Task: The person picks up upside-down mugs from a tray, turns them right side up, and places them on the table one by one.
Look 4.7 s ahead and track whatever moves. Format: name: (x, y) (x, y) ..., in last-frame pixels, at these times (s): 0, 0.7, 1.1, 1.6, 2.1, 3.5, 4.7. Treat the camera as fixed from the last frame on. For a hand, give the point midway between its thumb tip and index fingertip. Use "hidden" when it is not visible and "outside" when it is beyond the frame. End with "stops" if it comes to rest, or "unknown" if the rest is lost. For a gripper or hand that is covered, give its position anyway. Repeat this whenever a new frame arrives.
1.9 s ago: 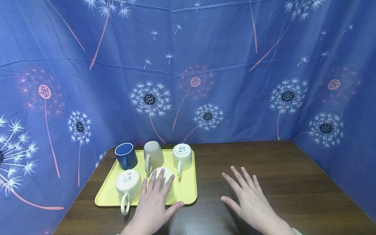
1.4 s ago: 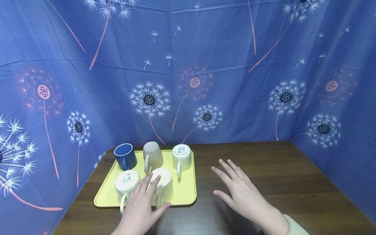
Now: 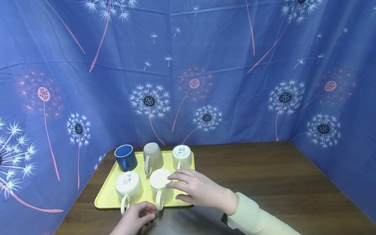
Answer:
pale yellow mug: (162, 185) (162, 185) (162, 185) (163, 185) (165, 185) (174, 195) (181, 201)
left hand: (159, 215) (163, 212) (164, 212) (163, 208) (161, 202) (169, 201) (174, 204)
right hand: (174, 195) (174, 203) (175, 201) (176, 197) (174, 195) (172, 188) (181, 191)

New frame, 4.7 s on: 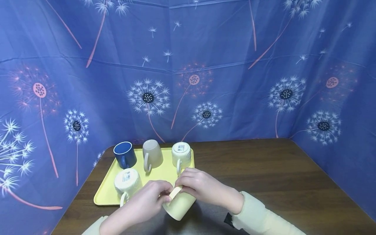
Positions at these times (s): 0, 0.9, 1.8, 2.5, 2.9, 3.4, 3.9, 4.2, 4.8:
pale yellow mug: (181, 201) (187, 200) (191, 196) (194, 195) (195, 195) (194, 197) (194, 195) (193, 197) (194, 201)
left hand: (174, 203) (181, 196) (184, 190) (189, 189) (192, 187) (193, 185) (195, 184) (196, 183) (201, 186)
right hand: (181, 191) (188, 188) (197, 186) (203, 187) (205, 188) stops

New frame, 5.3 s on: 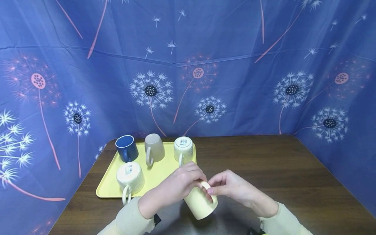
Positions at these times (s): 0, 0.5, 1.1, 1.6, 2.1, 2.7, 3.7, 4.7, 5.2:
pale yellow mug: (200, 200) (200, 197) (200, 182) (205, 166) (212, 154) (216, 145) stops
left hand: (208, 185) (209, 183) (205, 175) (189, 172) (167, 176) (142, 187) (128, 206) (131, 212) (130, 212)
right hand: (210, 194) (211, 193) (210, 184) (216, 174) (220, 165) (221, 155) (220, 149) (219, 154) (219, 156)

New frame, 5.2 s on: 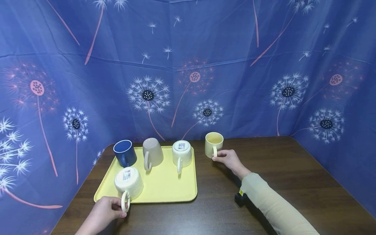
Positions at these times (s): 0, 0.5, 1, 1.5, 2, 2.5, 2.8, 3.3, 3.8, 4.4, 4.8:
wide white embossed mug: (129, 183) (129, 183) (129, 183) (129, 183) (130, 182) (132, 181) (133, 181) (135, 179) (137, 174) (147, 174) (158, 176)
left hand: (128, 217) (128, 217) (129, 214) (128, 212) (129, 206) (131, 200) (131, 196) (131, 190) (132, 185) (140, 183) (152, 183)
right hand: (217, 158) (218, 159) (222, 157) (223, 154) (217, 155) (212, 163) (211, 165) (208, 168) (204, 166) (198, 164) (190, 165)

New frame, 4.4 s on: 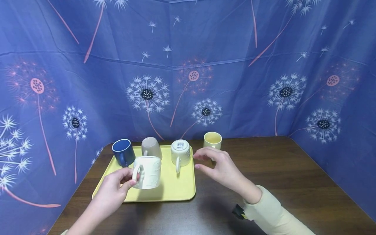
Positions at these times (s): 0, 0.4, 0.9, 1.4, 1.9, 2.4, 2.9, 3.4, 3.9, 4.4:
wide white embossed mug: (147, 172) (158, 174) (171, 176) (182, 184) (188, 189) (191, 193) (195, 195) (198, 194) (203, 192) (205, 190)
left hand: (140, 182) (151, 182) (165, 184) (177, 189) (183, 192) (186, 193) (190, 191) (193, 184) (197, 180) (199, 179)
right hand: (198, 163) (190, 164) (184, 168) (182, 173) (185, 179) (189, 183) (193, 182) (199, 178) (206, 176) (211, 174)

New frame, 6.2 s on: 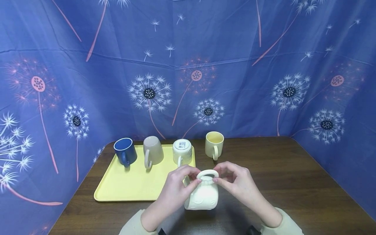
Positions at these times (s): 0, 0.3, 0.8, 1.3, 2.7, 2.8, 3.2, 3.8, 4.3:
wide white embossed mug: (202, 194) (200, 196) (200, 198) (199, 199) (201, 191) (201, 188) (205, 181) (214, 165) (224, 153)
left hand: (204, 180) (205, 182) (207, 183) (208, 185) (211, 181) (210, 179) (203, 173) (196, 169) (191, 167)
right hand: (217, 177) (218, 180) (218, 184) (215, 190) (217, 196) (218, 195) (225, 190) (234, 175) (243, 165)

